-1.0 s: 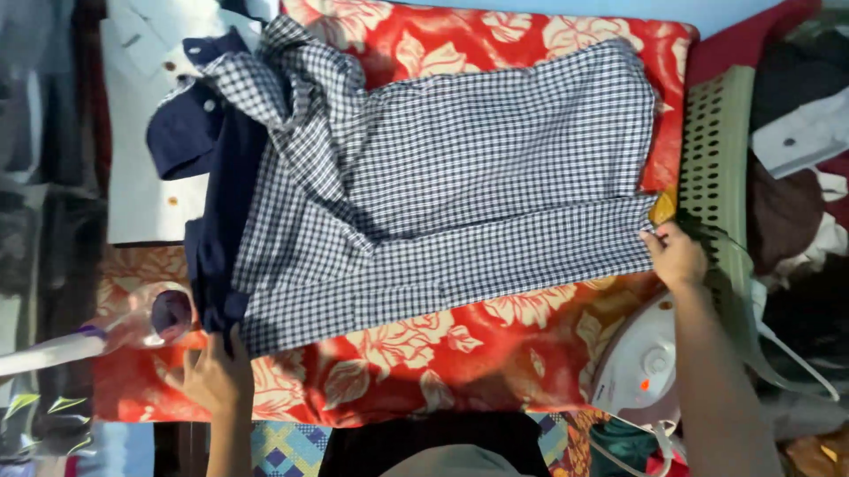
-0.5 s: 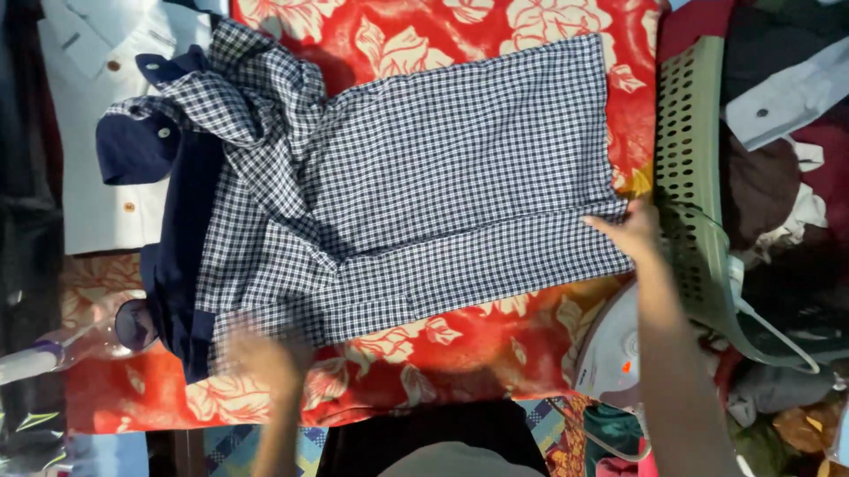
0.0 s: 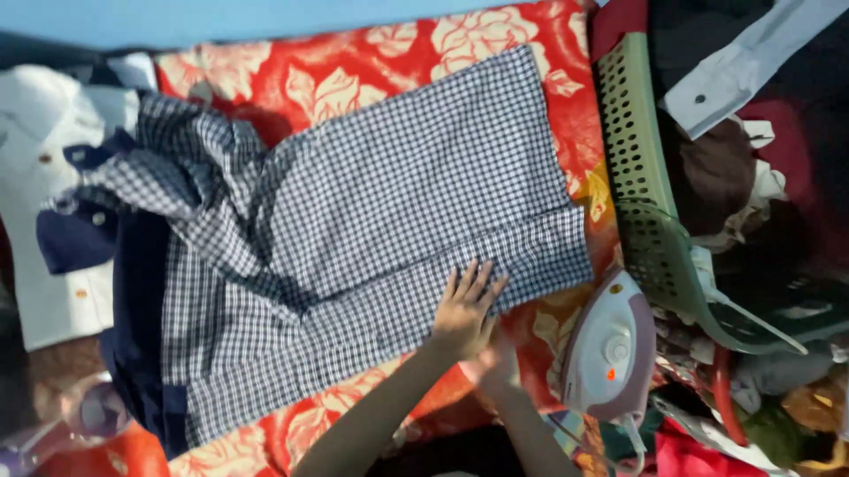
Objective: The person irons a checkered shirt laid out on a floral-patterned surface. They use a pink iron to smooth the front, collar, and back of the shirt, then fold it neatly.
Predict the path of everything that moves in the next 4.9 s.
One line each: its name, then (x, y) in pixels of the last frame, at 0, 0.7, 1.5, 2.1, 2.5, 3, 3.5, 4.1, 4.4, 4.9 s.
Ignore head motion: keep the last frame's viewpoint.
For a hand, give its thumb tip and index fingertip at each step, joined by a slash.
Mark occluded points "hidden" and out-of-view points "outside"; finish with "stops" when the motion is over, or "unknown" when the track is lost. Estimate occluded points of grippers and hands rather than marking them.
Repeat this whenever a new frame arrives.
navy and white checkered shirt: (338, 249) (349, 242) (315, 242) (301, 244) (334, 243) (341, 242) (335, 239) (323, 239) stops
left hand: (495, 311)/(504, 273) (537, 329)/(539, 292) (203, 356)/(147, 367) (131, 333)/(114, 333) (222, 398)/(184, 375) (194, 357)/(176, 375) (178, 394)/(179, 421) (231, 373)/(189, 378) (228, 416)/(206, 385) (249, 380)/(205, 367)
right hand: (462, 351)/(461, 334) (665, 211)/(639, 184) (502, 232)/(502, 208) (482, 227)/(487, 216) (564, 220)/(572, 207) (567, 209)/(574, 200) (575, 219)/(587, 219) (545, 233)/(568, 205) (491, 257)/(516, 222) (491, 247)/(517, 214)

